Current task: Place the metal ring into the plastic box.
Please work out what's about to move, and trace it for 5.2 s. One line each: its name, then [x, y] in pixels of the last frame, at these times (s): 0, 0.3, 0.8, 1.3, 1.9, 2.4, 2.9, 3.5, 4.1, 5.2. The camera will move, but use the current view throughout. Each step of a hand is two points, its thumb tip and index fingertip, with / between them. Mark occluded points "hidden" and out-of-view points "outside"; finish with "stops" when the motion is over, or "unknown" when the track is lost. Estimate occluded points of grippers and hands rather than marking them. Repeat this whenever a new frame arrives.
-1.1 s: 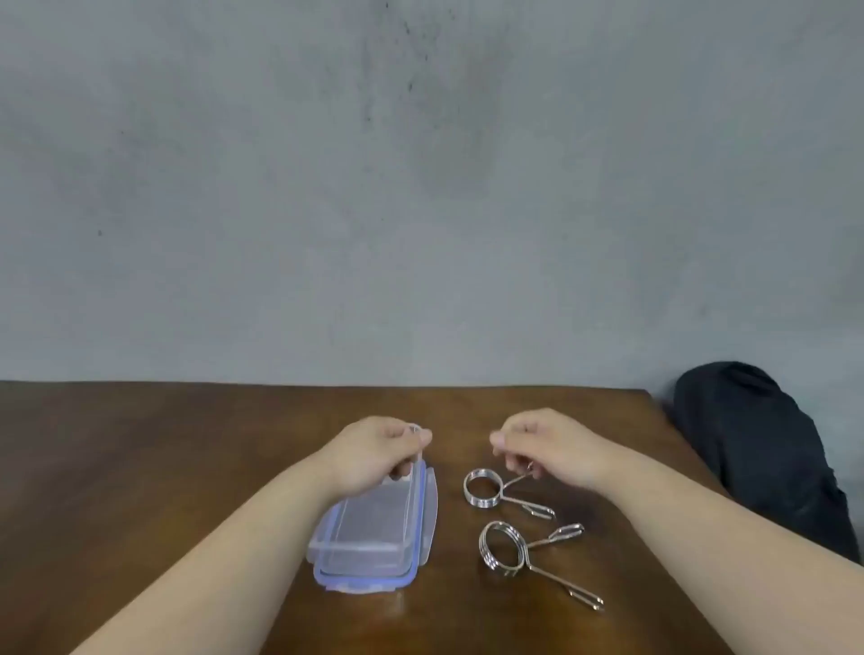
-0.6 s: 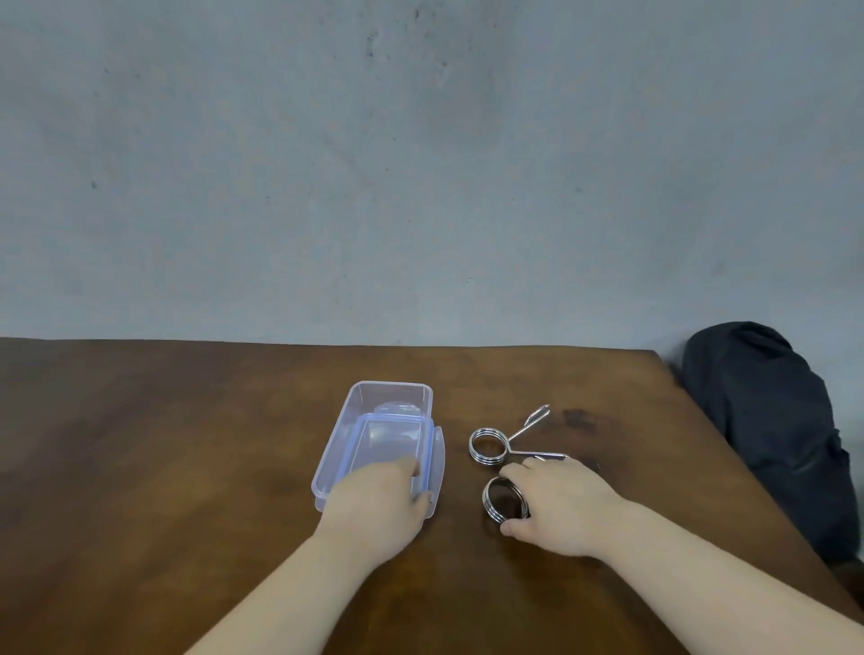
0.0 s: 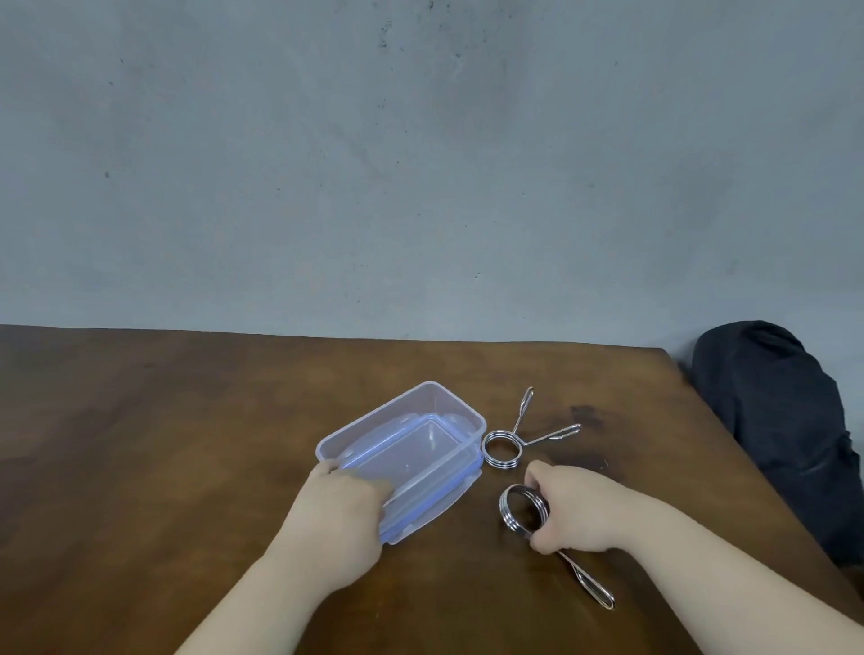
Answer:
clear plastic box: [401, 447] [423, 467] [476, 493] [458, 488] [465, 480] [471, 473] [470, 472] [472, 474] [476, 475] [488, 446]
clear lid with blue rim: [409, 470] [426, 488] [476, 513] [460, 512] [468, 503] [475, 495] [472, 495] [474, 497] [482, 503] [473, 503]
metal spring ring clip: [545, 529] [555, 445] [463, 474] [434, 486] [446, 473] [446, 473] [446, 473] [446, 473] [446, 473] [459, 447]
metal spring ring clip: [520, 439] [520, 439] [520, 439] [520, 439] [536, 431] [547, 427] [553, 438] [600, 452] [468, 456] [491, 446]
left hand: [358, 510]/[375, 513] [342, 523]/[373, 525] [386, 520]/[409, 530] [414, 546]/[405, 466] unknown
right hand: [533, 544]/[534, 502] [527, 459]/[522, 422] [458, 488]/[440, 447] [428, 505]/[413, 460] [557, 464]/[537, 441] [555, 464]/[568, 475] [587, 438]/[524, 428] [595, 465]/[605, 455] [467, 471]/[473, 447] [501, 482]/[528, 494]

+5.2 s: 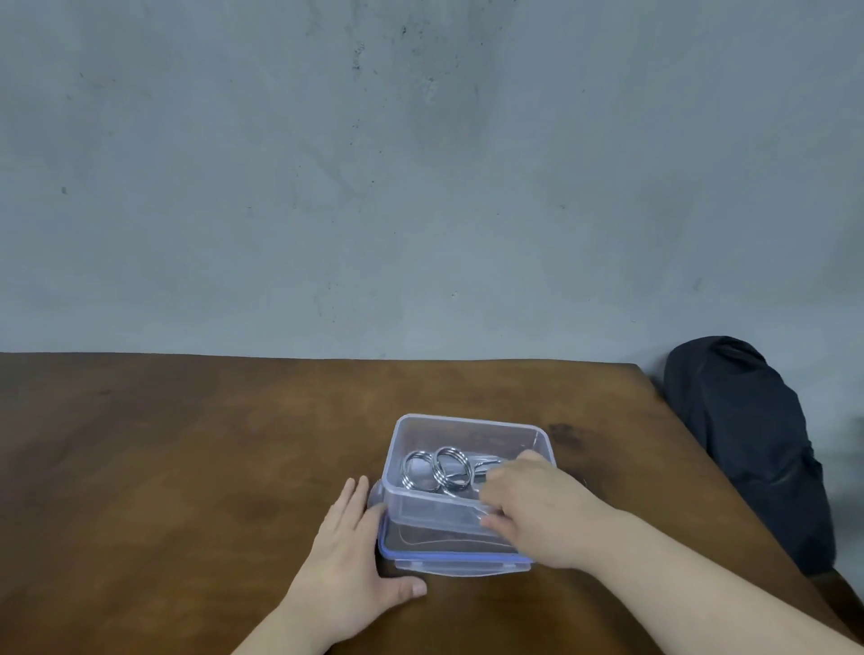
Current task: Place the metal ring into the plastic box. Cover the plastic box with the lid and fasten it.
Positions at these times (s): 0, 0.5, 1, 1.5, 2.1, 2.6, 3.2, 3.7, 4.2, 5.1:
clear plastic box: [467, 473] [493, 454] [497, 479] stops
clear lid with blue rim: [452, 532] [476, 565] [466, 484] [488, 468] [488, 466] [489, 468] [491, 473] [495, 476] [493, 474] [497, 483]
metal spring ring clip: [437, 474] [465, 452] [469, 481] stops
metal spring ring clip: [470, 471] [496, 451] [496, 476] stops
left hand: [432, 582]/[400, 481] [384, 501]/[386, 514] [389, 405]/[402, 420] [430, 418]/[433, 427] [428, 412]/[436, 422] [425, 416]/[433, 427] [423, 418]/[432, 437] [426, 419]/[437, 432] [429, 418]/[440, 433] [464, 553]/[469, 429]
right hand: [481, 509]/[508, 521] [506, 490]/[531, 496] [551, 423]/[543, 450] [537, 410]/[546, 435] [544, 415]/[543, 431] [541, 418]/[540, 435] [549, 424]/[542, 435] [559, 431]/[549, 439] [557, 429]/[548, 440] [530, 525]/[519, 420]

